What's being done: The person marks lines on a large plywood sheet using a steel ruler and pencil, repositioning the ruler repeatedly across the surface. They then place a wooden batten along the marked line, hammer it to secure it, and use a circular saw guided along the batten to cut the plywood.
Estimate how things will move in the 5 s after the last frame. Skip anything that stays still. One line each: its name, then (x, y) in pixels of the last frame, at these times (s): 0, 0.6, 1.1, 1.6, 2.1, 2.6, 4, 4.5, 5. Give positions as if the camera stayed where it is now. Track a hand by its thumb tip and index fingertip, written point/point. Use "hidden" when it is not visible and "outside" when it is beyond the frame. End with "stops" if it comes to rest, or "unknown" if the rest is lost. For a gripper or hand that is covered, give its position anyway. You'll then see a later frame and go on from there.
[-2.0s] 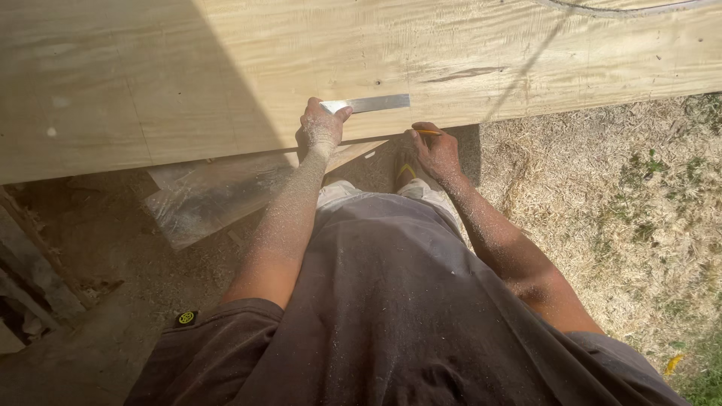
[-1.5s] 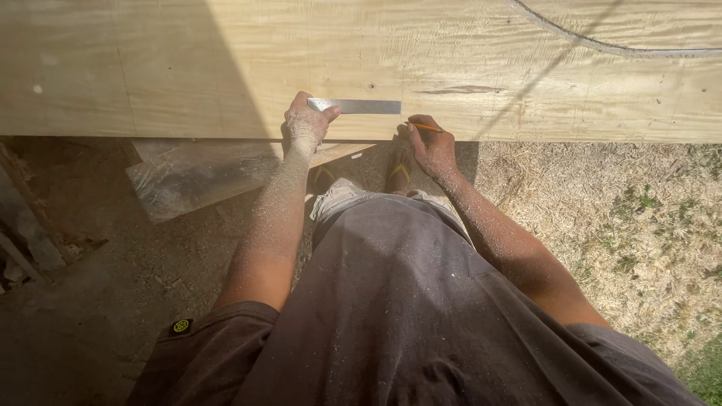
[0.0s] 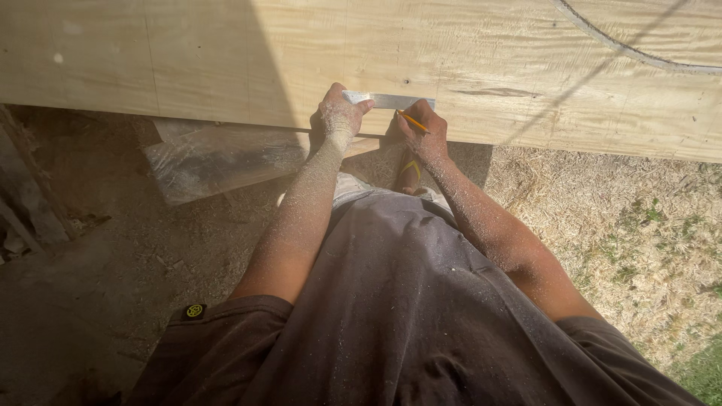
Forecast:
steel try square: (388, 101) (388, 101) (388, 101) (375, 84) (386, 104) (390, 98) stops
orange pencil: (413, 121) (412, 122) (412, 121) (431, 123) (445, 128) (413, 127) (418, 79) (414, 71) (409, 115)
left hand: (371, 104)/(347, 97) (371, 103)/(346, 95) (371, 103)/(346, 96) (353, 90)/(338, 83) (372, 157)/(385, 124) (374, 163)/(389, 91) (368, 157)/(382, 96) (369, 156)/(382, 98) (369, 133)/(391, 88)
right hand: (400, 117)/(409, 116) (399, 116)/(407, 117) (399, 116)/(408, 116) (416, 115)/(425, 120) (431, 118)/(440, 119) (401, 123)/(407, 116) (408, 73)/(414, 57) (403, 63)/(408, 48) (398, 114)/(400, 100)

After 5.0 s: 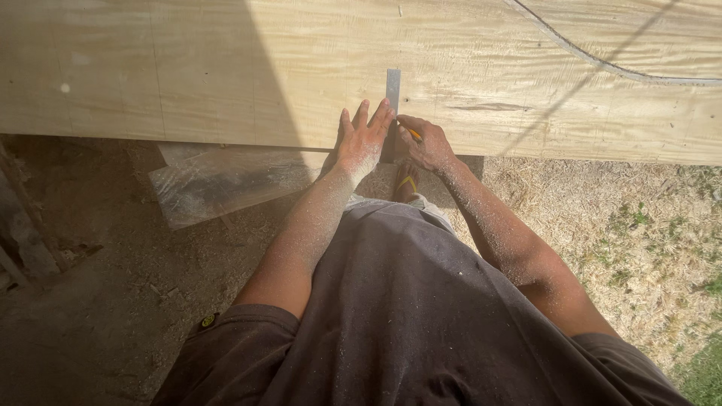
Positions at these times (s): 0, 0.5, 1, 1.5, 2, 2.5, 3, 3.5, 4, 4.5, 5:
steel try square: (390, 115) (390, 116) (446, 119) (482, 127) (473, 124) (478, 126) (475, 125) stops
orange pencil: (411, 131) (432, 148) (494, 141) (557, 151) (544, 147) (555, 147) (525, 146) (506, 144) (503, 143) (502, 143) (522, 144)
left hand: (371, 150)/(391, 106) (384, 155)/(390, 114) (429, 134)/(432, 117) (473, 127)/(443, 128) (463, 125)/(433, 126) (468, 126)/(438, 128) (464, 124)/(433, 125) (465, 124)/(432, 124) (465, 124)/(433, 123) (464, 125)/(433, 125) (460, 118)/(435, 122)
right hand: (401, 130)/(401, 117) (419, 150)/(418, 146) (477, 139)/(475, 130) (543, 152)/(540, 146) (531, 146)/(530, 141) (537, 144)/(535, 142) (512, 141)/(517, 140) (493, 138)/(499, 139) (491, 138)/(497, 139) (490, 138)/(497, 139) (506, 138)/(512, 140)

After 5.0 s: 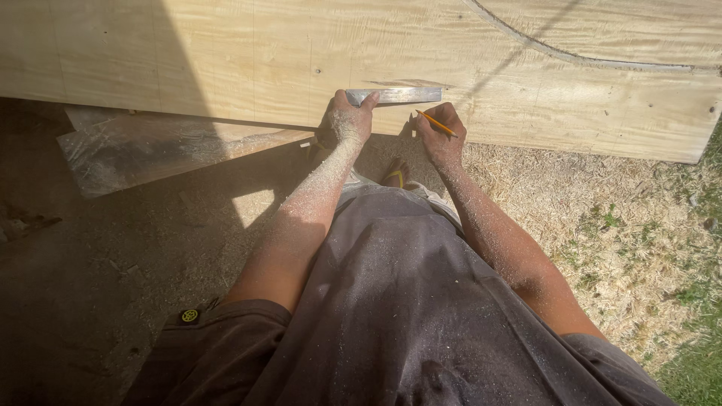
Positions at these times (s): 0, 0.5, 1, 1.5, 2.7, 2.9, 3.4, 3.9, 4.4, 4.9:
steel try square: (391, 96) (391, 109) (395, 97) (397, 96) (396, 97) (397, 97) (396, 97) (397, 97) (430, 108) (481, 106)
orange pencil: (437, 123) (457, 128) (429, 127) (418, 131) (426, 110) (424, 87) (419, 81) (411, 165) (479, 140) (555, 139)
left hand: (375, 92)/(352, 97) (370, 154)/(393, 129) (374, 161)/(395, 96) (373, 155)/(401, 102) (365, 134)/(398, 98) (368, 124)/(394, 99) (372, 122)/(390, 102) (366, 125)/(398, 96) (403, 147)/(436, 115) (467, 108)/(443, 98)
right hand: (419, 115)/(427, 119) (443, 119)/(448, 120) (419, 124)/(419, 114) (410, 128)/(409, 112) (416, 104)/(416, 89) (414, 79)/(422, 60) (409, 74)/(414, 56) (401, 166)/(400, 157) (472, 135)/(467, 132) (540, 136)/(540, 130)

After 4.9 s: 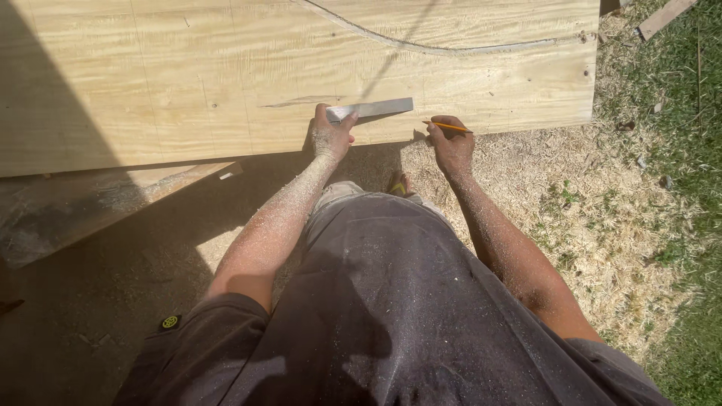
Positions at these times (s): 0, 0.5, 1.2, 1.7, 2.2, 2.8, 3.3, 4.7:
steel try square: (370, 109) (380, 121) (380, 121) (383, 120) (382, 120) (382, 120) (382, 120) (382, 109)
orange pencil: (448, 126) (455, 129) (451, 129) (452, 129) (415, 134) (408, 134) (410, 135) (414, 137)
left hand: (356, 113)/(335, 109) (365, 125)/(345, 126) (367, 126)/(344, 126) (368, 126)/(345, 125) (367, 125)/(344, 123) (366, 125)/(344, 124) (367, 125)/(344, 124) (376, 161)/(385, 105)
right hand: (433, 126)/(433, 121) (442, 130)/(441, 125) (434, 128)/(436, 127) (433, 126)/(435, 126) (399, 133)/(408, 132) (394, 131)/(402, 132) (394, 130)/(402, 132) (400, 134)/(401, 128)

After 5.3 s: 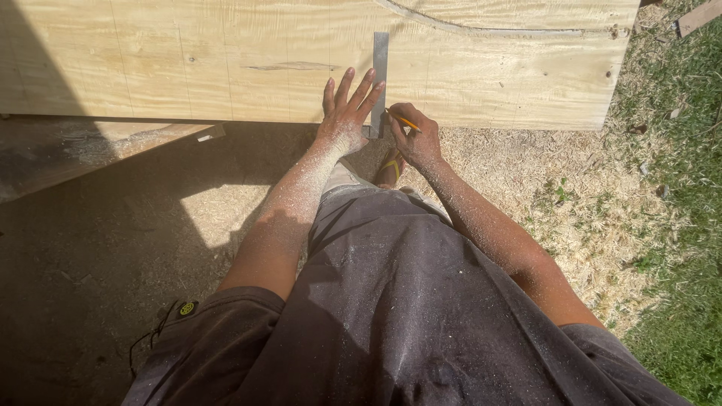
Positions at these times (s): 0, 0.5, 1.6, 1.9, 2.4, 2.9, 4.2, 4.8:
steel try square: (379, 86) (379, 86) (378, 86) (377, 86) (432, 96) (471, 98) stops
orange pencil: (404, 121) (400, 121) (401, 86) (399, 154) (496, 126) (552, 122) (511, 120) (505, 119)
left hand: (364, 143)/(383, 83) (362, 129)/(383, 82) (358, 117)/(376, 88) (354, 123)/(380, 84) (418, 121)/(423, 96) (459, 100)/(431, 100) (460, 99)/(430, 98) (457, 100)/(426, 98)
right hand: (392, 118)/(392, 110) (390, 120)/(388, 105) (391, 81)/(391, 64) (387, 150)/(385, 141) (482, 121)/(481, 113) (542, 119)/(539, 111) (503, 119)/(503, 111) (495, 117)/(496, 111)

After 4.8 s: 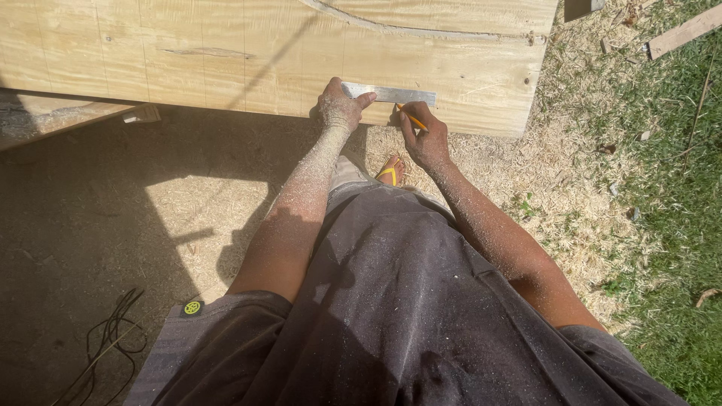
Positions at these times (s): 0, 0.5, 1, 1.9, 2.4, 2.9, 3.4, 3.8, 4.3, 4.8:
steel try square: (388, 95) (388, 94) (382, 86) (391, 87) (391, 86) (391, 87) (391, 87) (391, 87) (391, 87) (372, 99)
orange pencil: (413, 117) (414, 118) (427, 114) (415, 121) (412, 119) (412, 119) (412, 114) (415, 75) (410, 110) (408, 142)
left hand: (374, 98)/(345, 94) (375, 98)/(346, 93) (364, 89)/(344, 89) (371, 137)/(394, 94) (368, 132)/(394, 93) (366, 132)/(393, 94) (355, 120)/(392, 94) (365, 116)/(388, 93) (357, 119)/(392, 92) (350, 135)/(367, 103)
right hand: (403, 115)/(405, 110) (404, 115)/(406, 110) (416, 109)/(419, 104) (407, 120)/(409, 112) (403, 116)/(404, 111) (403, 116)/(404, 111) (403, 111)/(404, 106) (405, 70)/(409, 56) (401, 107)/(400, 97) (403, 154)/(409, 158)

